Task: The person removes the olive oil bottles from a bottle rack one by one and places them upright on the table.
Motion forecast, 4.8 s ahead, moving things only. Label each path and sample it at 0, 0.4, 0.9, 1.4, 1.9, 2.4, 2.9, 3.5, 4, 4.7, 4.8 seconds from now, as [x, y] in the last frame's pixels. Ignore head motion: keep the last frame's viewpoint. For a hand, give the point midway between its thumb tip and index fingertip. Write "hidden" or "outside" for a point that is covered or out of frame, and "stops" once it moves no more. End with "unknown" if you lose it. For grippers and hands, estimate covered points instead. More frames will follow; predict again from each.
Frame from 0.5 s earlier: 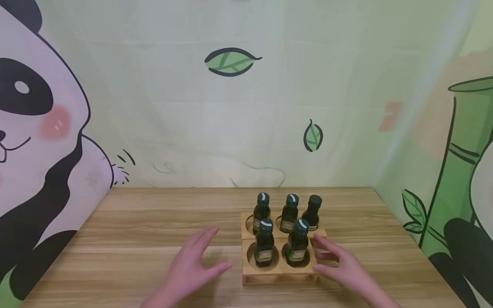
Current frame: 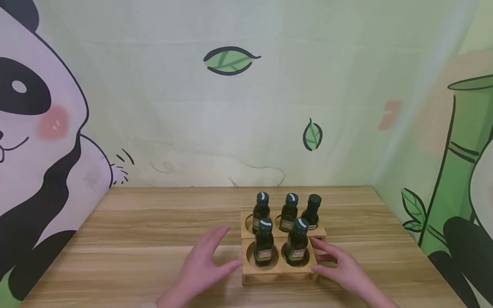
small dark green olive oil bottle: [264, 244] [264, 244] [264, 244] [264, 244] [264, 244] [264, 244] [265, 244] [264, 243] [259, 234] [234, 222] [230, 222]
left hand: [234, 235] [244, 233] [254, 230] [260, 227] [263, 221] [264, 219] [265, 220] [264, 219] [257, 210] [234, 200] [230, 199]

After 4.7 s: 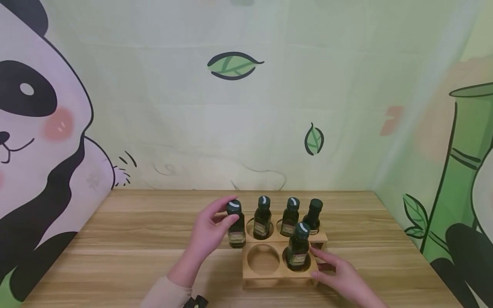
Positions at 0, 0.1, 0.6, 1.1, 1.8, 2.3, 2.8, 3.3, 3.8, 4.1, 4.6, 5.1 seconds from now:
small dark green olive oil bottle: [236, 225] [231, 225] [213, 221] [206, 220] stops
left hand: [236, 203] [232, 202] [214, 200] [207, 199] [206, 198] [205, 199] [205, 200] [205, 200] [202, 198] [197, 197] [201, 198] [221, 208]

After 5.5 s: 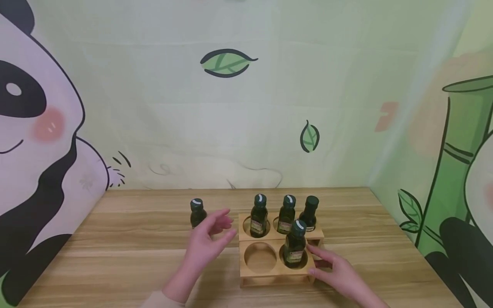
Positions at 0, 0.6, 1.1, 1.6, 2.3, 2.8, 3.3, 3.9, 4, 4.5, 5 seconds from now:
left hand: [232, 216] [254, 226] [270, 229] [282, 225] [291, 220] [295, 220] [295, 221] [294, 221] [294, 221] [295, 217] [292, 213]

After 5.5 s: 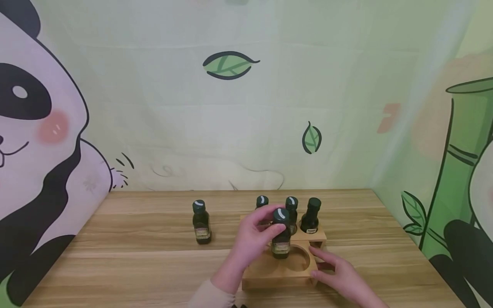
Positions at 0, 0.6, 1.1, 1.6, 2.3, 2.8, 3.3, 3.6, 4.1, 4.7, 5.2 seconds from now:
small dark green olive oil bottle: [281, 235] [264, 232] [246, 228] [233, 229] [215, 231] [197, 234] [186, 233] [182, 232] [182, 227] stops
left hand: [279, 210] [261, 208] [245, 205] [231, 205] [215, 208] [199, 209] [189, 209] [185, 208] [185, 204] stops

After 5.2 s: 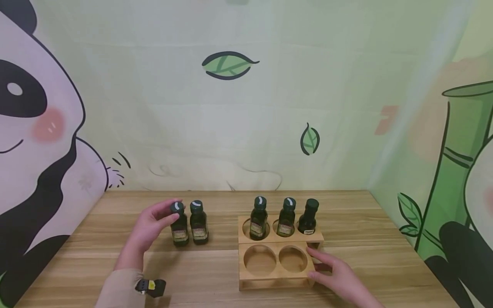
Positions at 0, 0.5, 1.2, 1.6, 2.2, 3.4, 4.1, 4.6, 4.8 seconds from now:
left hand: [183, 203] [183, 203] [181, 203] [177, 202] [166, 203] [171, 211] [201, 220] [221, 221] [229, 220]

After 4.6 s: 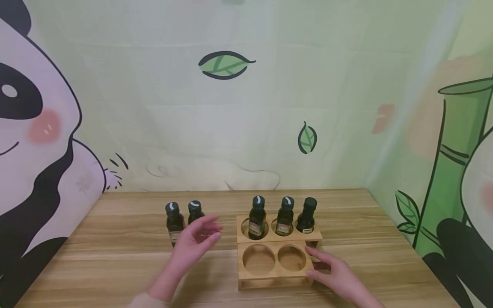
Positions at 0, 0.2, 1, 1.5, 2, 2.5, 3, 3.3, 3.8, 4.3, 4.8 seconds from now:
left hand: [220, 220] [228, 220] [244, 203] [248, 199] [254, 199] [257, 197] [257, 198] [257, 199] [256, 199] [255, 197] [254, 192]

